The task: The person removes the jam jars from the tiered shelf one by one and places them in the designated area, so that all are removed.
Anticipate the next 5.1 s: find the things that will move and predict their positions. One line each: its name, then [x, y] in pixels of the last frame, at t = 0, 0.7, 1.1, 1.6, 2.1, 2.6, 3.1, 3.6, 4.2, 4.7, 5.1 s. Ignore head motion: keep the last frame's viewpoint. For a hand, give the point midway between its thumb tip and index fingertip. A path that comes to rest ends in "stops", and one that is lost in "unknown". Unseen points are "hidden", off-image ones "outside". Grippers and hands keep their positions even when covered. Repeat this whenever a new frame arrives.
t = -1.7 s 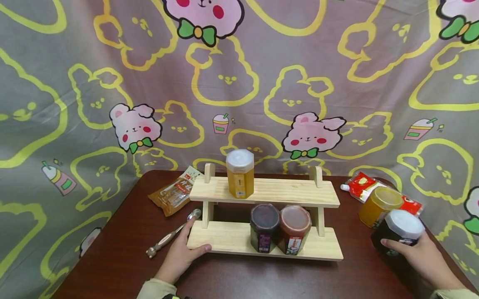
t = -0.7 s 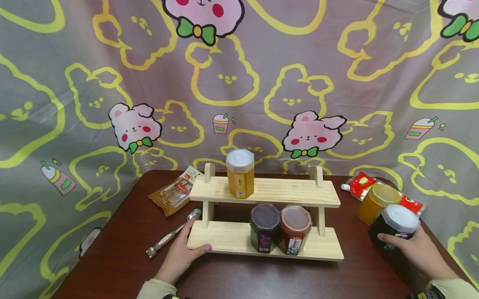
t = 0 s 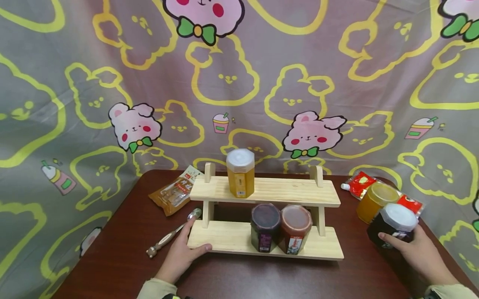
right hand: [394, 224] [392, 225] [391, 222] [397, 215] [396, 205] [373, 196] [360, 197] [341, 193] [323, 191] [308, 190] [300, 190]

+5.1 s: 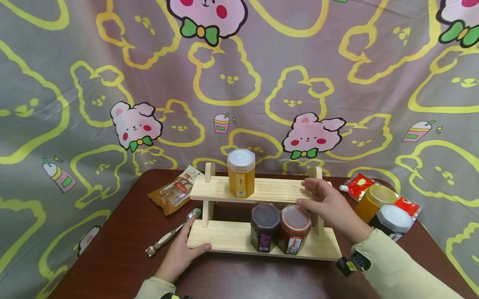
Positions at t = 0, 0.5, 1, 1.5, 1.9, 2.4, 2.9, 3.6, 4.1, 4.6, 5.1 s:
right hand: [299, 190] [289, 189] [280, 189] [275, 188] [273, 188] [268, 186] [261, 183] [249, 182] [244, 176] [239, 174] [240, 177]

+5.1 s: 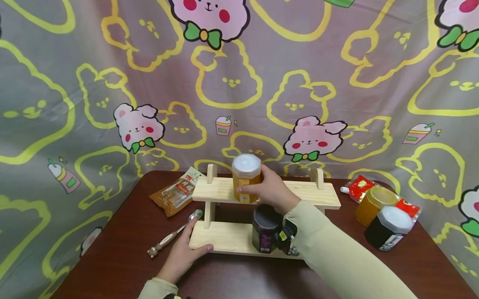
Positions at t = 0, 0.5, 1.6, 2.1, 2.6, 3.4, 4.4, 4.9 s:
yellow jam jar with white lid: [246, 179] [257, 180] [279, 181] [293, 180] [304, 182] [323, 186] [342, 196] [343, 197]
right hand: [242, 178] [251, 180] [274, 180] [289, 180] [301, 184] [317, 186] [334, 195] [335, 197]

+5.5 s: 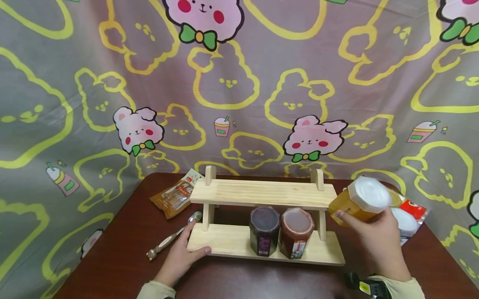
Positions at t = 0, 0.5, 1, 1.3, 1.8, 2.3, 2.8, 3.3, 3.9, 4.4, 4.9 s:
yellow jam jar with white lid: [359, 202] [375, 203] [382, 206] [388, 210] [390, 226] [397, 241] [410, 252] [414, 257] stops
right hand: [350, 201] [365, 199] [377, 204] [382, 208] [382, 223] [393, 237] [405, 250] [410, 255] stops

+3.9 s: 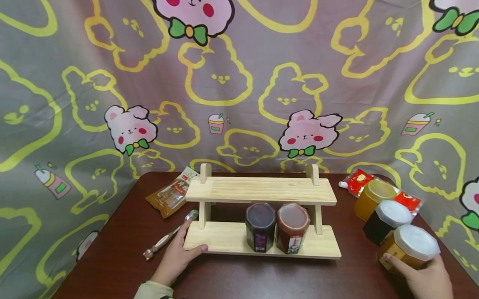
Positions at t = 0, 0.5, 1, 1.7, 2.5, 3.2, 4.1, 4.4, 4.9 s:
right hand: [406, 248] [403, 245] [406, 246] [410, 245] [423, 234] [363, 230] [316, 237] [305, 237] [291, 233]

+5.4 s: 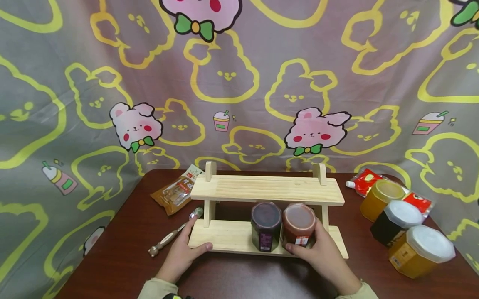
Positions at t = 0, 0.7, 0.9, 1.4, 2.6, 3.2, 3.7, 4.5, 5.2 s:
red jam jar: [299, 228] [308, 230] [312, 232] [323, 235] [355, 241] [373, 239] [374, 239] [372, 240] [369, 234]
right hand: [293, 228] [303, 232] [307, 235] [318, 238] [349, 239] [368, 237] [367, 236] [366, 237] [364, 234]

